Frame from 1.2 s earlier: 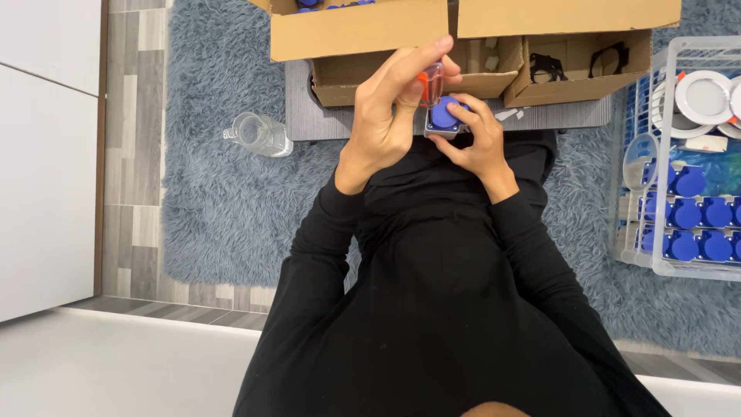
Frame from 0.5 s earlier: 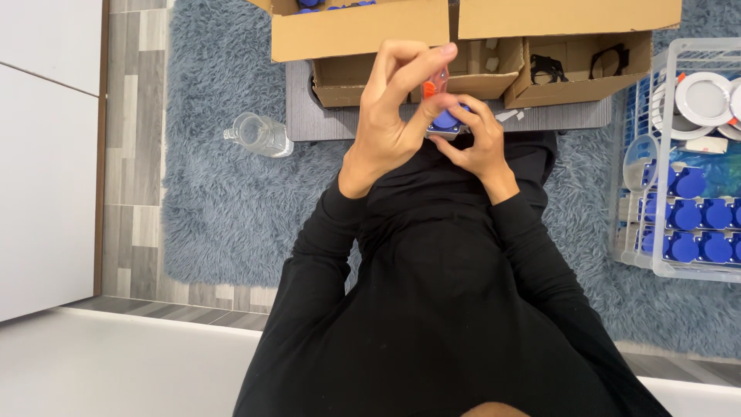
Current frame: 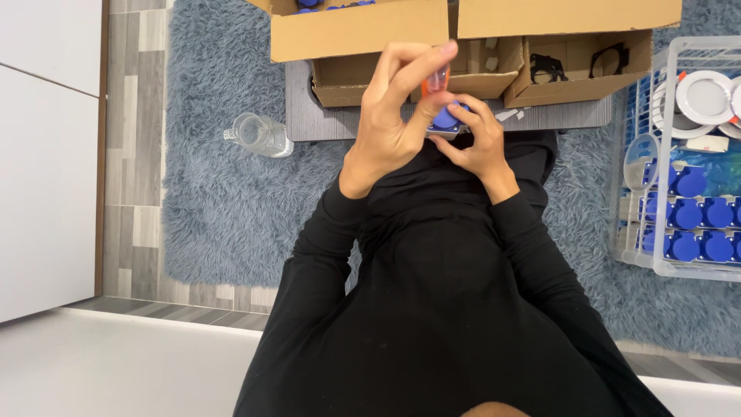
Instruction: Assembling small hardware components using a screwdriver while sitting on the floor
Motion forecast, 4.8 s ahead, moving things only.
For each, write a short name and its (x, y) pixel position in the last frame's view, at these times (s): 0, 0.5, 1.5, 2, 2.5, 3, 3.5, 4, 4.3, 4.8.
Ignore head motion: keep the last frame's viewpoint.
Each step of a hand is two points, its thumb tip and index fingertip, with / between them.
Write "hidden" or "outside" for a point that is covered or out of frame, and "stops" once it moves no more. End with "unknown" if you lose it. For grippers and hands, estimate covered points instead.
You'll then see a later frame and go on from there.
left hand: (453, 94)/(453, 53) (446, 91)/(451, 51) (439, 88)/(449, 51) (443, 91)/(446, 53) (442, 94)/(448, 57) (445, 95)/(451, 57) (455, 99)/(451, 57) (453, 100)/(450, 55) (445, 91)/(449, 51) (443, 90)/(447, 48)

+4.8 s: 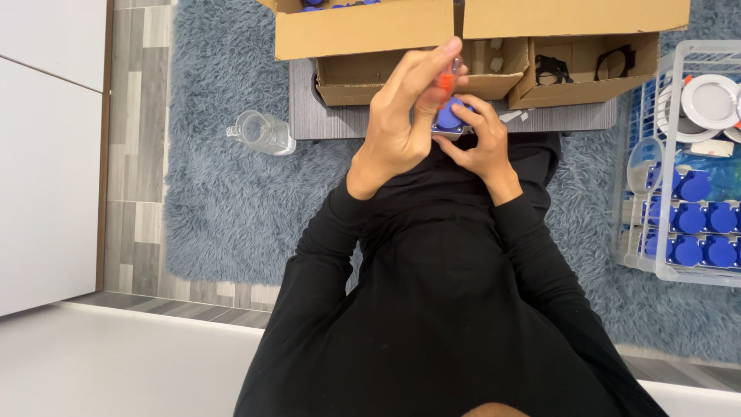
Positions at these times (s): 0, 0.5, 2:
left hand: (450, 90)/(456, 47) (448, 88)/(450, 41) (461, 104)/(455, 50)

